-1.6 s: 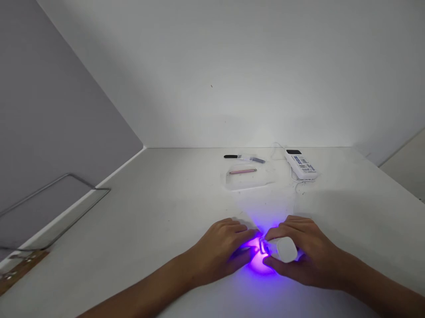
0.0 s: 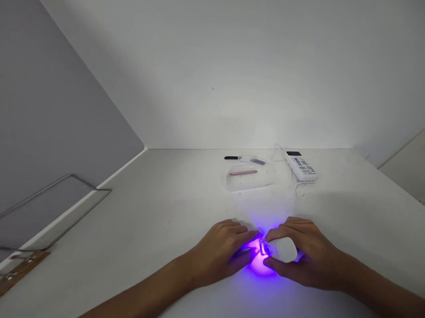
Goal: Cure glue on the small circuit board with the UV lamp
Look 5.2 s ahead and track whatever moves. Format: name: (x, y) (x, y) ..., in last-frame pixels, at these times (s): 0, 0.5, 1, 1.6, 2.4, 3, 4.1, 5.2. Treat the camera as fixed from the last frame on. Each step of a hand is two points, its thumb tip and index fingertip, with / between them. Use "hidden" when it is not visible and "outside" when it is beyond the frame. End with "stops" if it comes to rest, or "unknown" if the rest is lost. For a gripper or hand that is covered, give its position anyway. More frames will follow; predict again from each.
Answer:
white handheld UV lamp: (282, 249) (281, 251) (281, 255) (281, 255) (281, 257) (281, 257) (281, 261) (281, 263)

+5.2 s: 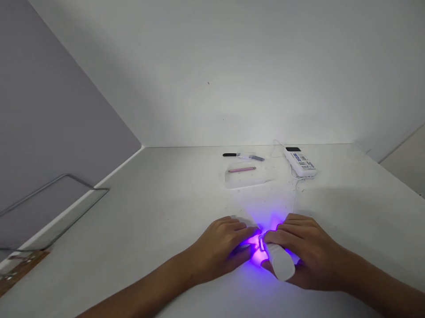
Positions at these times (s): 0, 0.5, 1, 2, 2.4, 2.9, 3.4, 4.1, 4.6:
white handheld UV lamp: (280, 260) (279, 260) (279, 262) (280, 262) (281, 261) (281, 262) (290, 269) (303, 253) (300, 215)
right hand: (265, 256)/(262, 247) (267, 256)/(262, 248) (267, 255)/(263, 248) (267, 258)/(266, 251) (268, 255)/(267, 250) (268, 253)/(266, 250) (270, 254)/(268, 255) (269, 247)/(266, 246) (274, 223)/(278, 229)

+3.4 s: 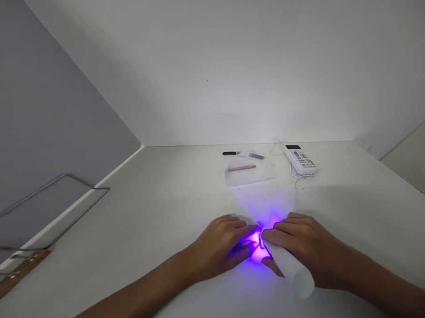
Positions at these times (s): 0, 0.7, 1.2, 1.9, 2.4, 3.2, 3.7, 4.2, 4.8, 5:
white handheld UV lamp: (290, 267) (303, 251) (300, 213) (293, 212) (292, 215) (289, 214) stops
left hand: (256, 241)/(262, 236) (256, 245)/(263, 237) (256, 243)/(261, 237) (261, 246)/(263, 244) (263, 245)/(261, 243) (259, 245)/(257, 244) (260, 247)/(264, 245) (261, 246)/(257, 245) (259, 245)/(265, 242) (259, 246)/(260, 245)
right hand: (270, 252)/(268, 253) (268, 245)/(266, 244) (274, 221)/(278, 227) (275, 223)/(283, 224) (275, 222)/(285, 224) (273, 225)/(277, 228) (273, 226)/(279, 223) (271, 228)/(279, 229) stops

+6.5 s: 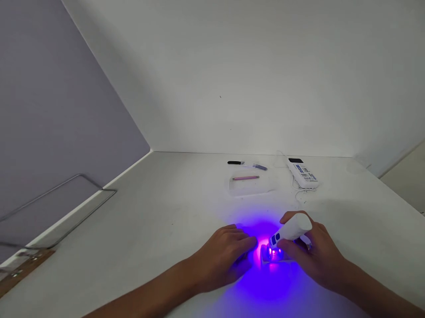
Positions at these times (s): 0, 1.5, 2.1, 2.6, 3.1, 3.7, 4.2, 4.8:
left hand: (249, 250)/(242, 262) (250, 248)/(246, 259) stops
right hand: (275, 241)/(278, 238) (273, 242)/(281, 242) (272, 238)/(280, 241) (270, 242)/(282, 242) (273, 243)/(280, 244) stops

